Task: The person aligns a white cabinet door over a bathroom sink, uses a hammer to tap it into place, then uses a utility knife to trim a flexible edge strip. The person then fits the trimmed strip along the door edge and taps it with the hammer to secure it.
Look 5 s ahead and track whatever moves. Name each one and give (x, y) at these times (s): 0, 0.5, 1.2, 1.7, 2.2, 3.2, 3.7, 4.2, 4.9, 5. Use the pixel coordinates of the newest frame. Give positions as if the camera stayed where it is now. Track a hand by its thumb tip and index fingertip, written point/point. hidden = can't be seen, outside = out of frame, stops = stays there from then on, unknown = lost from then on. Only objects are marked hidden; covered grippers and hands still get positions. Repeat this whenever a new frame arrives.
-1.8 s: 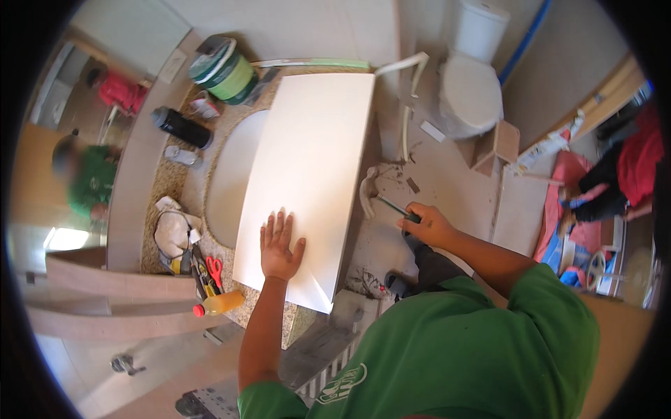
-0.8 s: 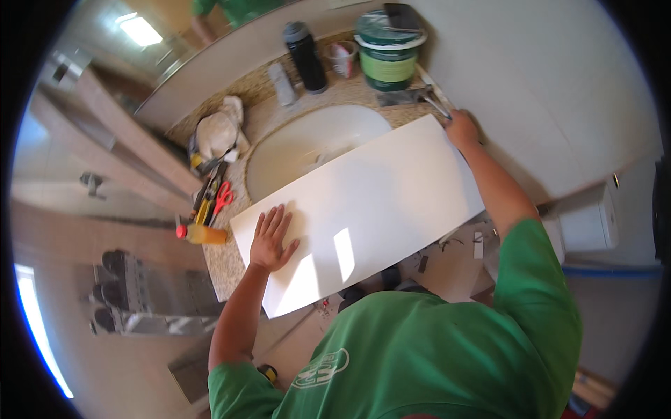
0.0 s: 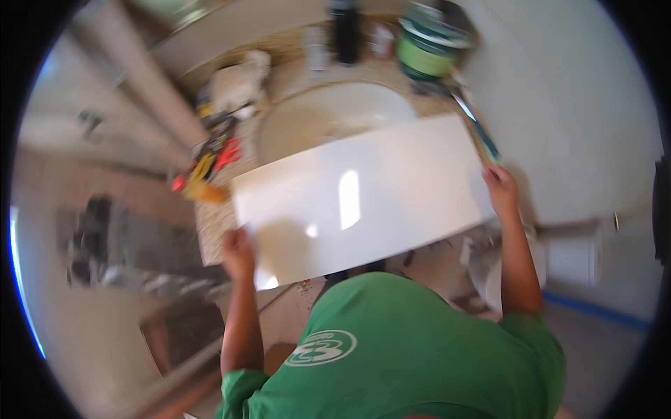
white laminated plywood cabinet door: (365, 199) (368, 195) (364, 202) (359, 206) (350, 172) (337, 187) (324, 199) (338, 198) (374, 190) (373, 189)
cream flexible edge strip: hidden hidden hidden hidden hidden (508, 234) (513, 231) (499, 209) (553, 219) (552, 218)
left hand: (243, 229)/(242, 237) (244, 256)/(250, 264) (248, 256)/(255, 258) (247, 255)/(249, 258) (197, 256)/(197, 252) (175, 255)/(176, 239) (171, 250)/(173, 237) (265, 276)/(235, 274) (349, 209)/(343, 183) (348, 210)/(341, 184)
right hand: (484, 170)/(485, 167) (477, 166)/(480, 171) (471, 171)/(478, 167) (468, 169)/(475, 177) (497, 130)/(495, 134) (499, 164)/(477, 156) (479, 171)/(466, 163) (481, 181)/(462, 180) (488, 211)/(473, 205) (474, 217)/(462, 215)

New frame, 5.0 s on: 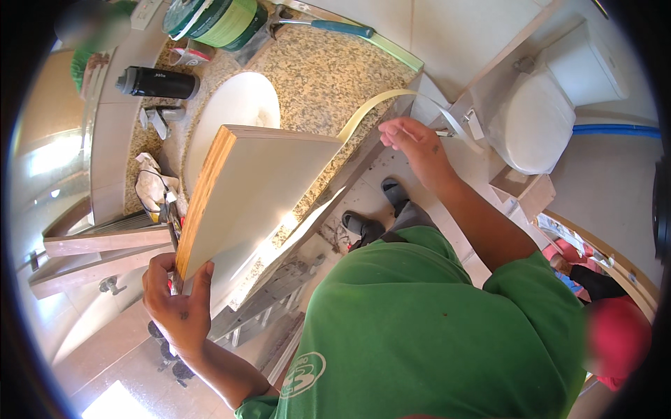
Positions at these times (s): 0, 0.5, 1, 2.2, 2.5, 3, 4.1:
white laminated plywood cabinet door: (243, 206) (212, 251) (190, 302) (199, 309) (200, 308) (191, 318) (231, 233)
black and orange utility knife: (175, 239) (175, 239) (175, 239) (184, 234) (184, 231) (142, 243) (437, 178)
cream flexible edge strip: (417, 93) (394, 96) (411, 98) hidden hidden (367, 141) (399, 91)
left hand: (206, 267)/(181, 262) (215, 263)/(187, 258) (210, 273)/(187, 273) (187, 314)/(182, 304) (187, 314)/(182, 303) (187, 314)/(182, 308) (217, 233)/(193, 216)
right hand: (388, 128)/(379, 131) (390, 122)/(385, 122) (387, 2)/outside (188, 221)/(184, 222) (187, 218)/(182, 220) (149, 234)/(142, 229) (446, 176)/(412, 118)

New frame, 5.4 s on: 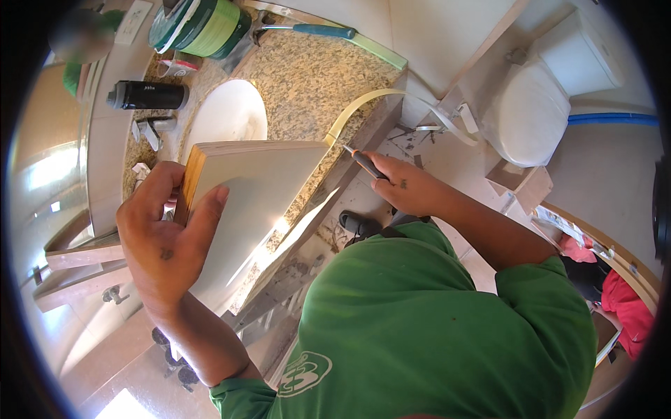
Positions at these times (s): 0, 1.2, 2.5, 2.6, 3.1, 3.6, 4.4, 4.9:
black and orange utility knife: (369, 167) (359, 167) stops
right hand: (373, 182)/(367, 157) (364, 180)/(365, 173) (362, 172)/(365, 173) (362, 172)/(365, 172) (360, 172)/(365, 173) (363, 177)/(358, 162) (362, 176)/(358, 166) (365, 181)/(359, 164)

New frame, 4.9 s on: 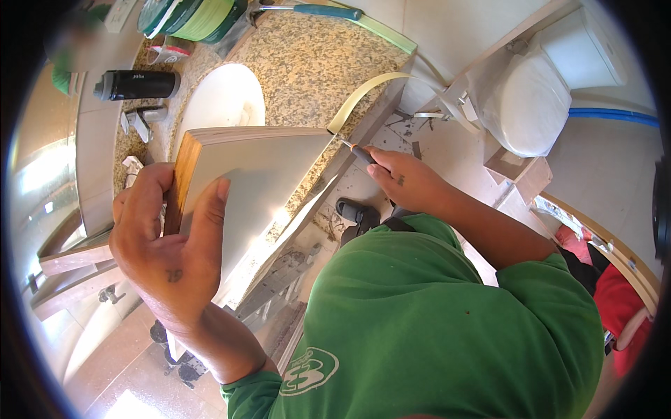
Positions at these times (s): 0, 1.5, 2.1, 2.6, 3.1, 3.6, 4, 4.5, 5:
right hand: (372, 169)/(364, 151) (371, 166)/(366, 161) (360, 152)/(357, 148) (358, 154)/(358, 153) (368, 163)/(363, 154) (377, 167)/(371, 160) (360, 155)/(365, 162) (367, 161)/(362, 155) (378, 170)/(371, 162)

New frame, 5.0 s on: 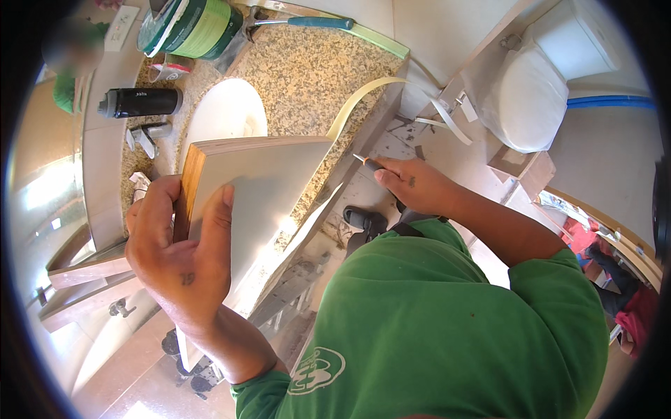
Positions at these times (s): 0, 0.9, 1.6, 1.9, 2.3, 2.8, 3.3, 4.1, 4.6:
white laminated plywood cabinet door: (250, 215) (250, 212) (246, 208) (247, 208) (250, 210) (249, 207) (247, 204) (246, 228) (241, 250)
black and orange utility knife: (375, 167) (360, 156) (376, 169) (376, 170) (362, 157) (363, 159) (375, 169) (316, 76) (317, 77)
cream flexible edge strip: (401, 80) (401, 80) (401, 80) (401, 80) (401, 80) (401, 80) (401, 80) (401, 80) (355, 114)
left hand: (220, 193)/(186, 183) (220, 191)/(186, 183) (221, 190)/(189, 184) (221, 190)/(190, 186) (221, 191)/(190, 189) (221, 191)/(190, 188) (221, 191)/(189, 186) (226, 197)/(192, 209) (219, 230)/(186, 244)
right hand: (379, 174)/(372, 167) (367, 166)/(364, 163) (378, 175)/(371, 162) (380, 176)/(371, 162) (366, 164)/(360, 152) (366, 166)/(361, 155) (377, 174)/(370, 165) (300, 89)/(296, 79) (347, 100)/(360, 111)

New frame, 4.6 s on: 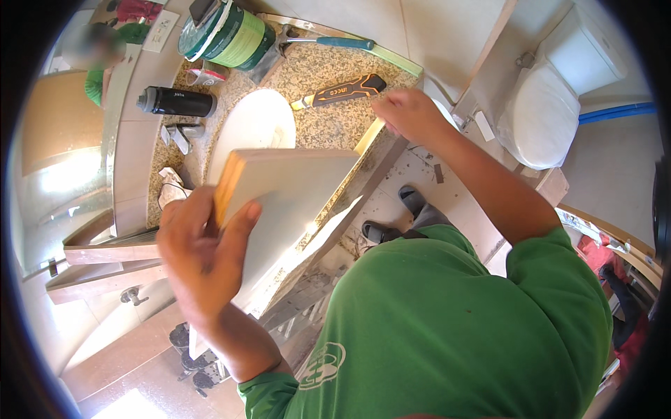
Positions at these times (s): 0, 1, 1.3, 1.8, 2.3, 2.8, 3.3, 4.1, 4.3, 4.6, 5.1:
white laminated plywood cabinet door: (270, 225) (275, 259) (264, 274) (261, 287) (276, 296) (291, 295) (287, 298) (280, 294) (281, 294) (273, 292) (274, 229)
cream flexible edge strip: (375, 128) (416, 146) (418, 160) (437, 164) (476, 129) (482, 130) (467, 135) (466, 139) (463, 154) (499, 153) (517, 144)
left hand: (254, 205)/(222, 215) (212, 328)/(181, 309) (167, 368)/(135, 334) (167, 386)/(145, 365) (200, 389)/(159, 360) (251, 362)/(187, 318) (233, 374)/(176, 341) (209, 385)/(152, 342) (207, 384)/(174, 364) (197, 368)/(161, 332) (215, 214)/(190, 204)
right hand: (368, 113)/(380, 123) (392, 157)/(392, 172) (395, 164)/(400, 185) (391, 180)/(391, 212) (407, 181)/(402, 191) (413, 212)/(405, 189) (416, 181)/(413, 194) (408, 185)/(410, 203) (417, 182)/(410, 197) (449, 165)/(438, 180) (497, 151)/(479, 160)

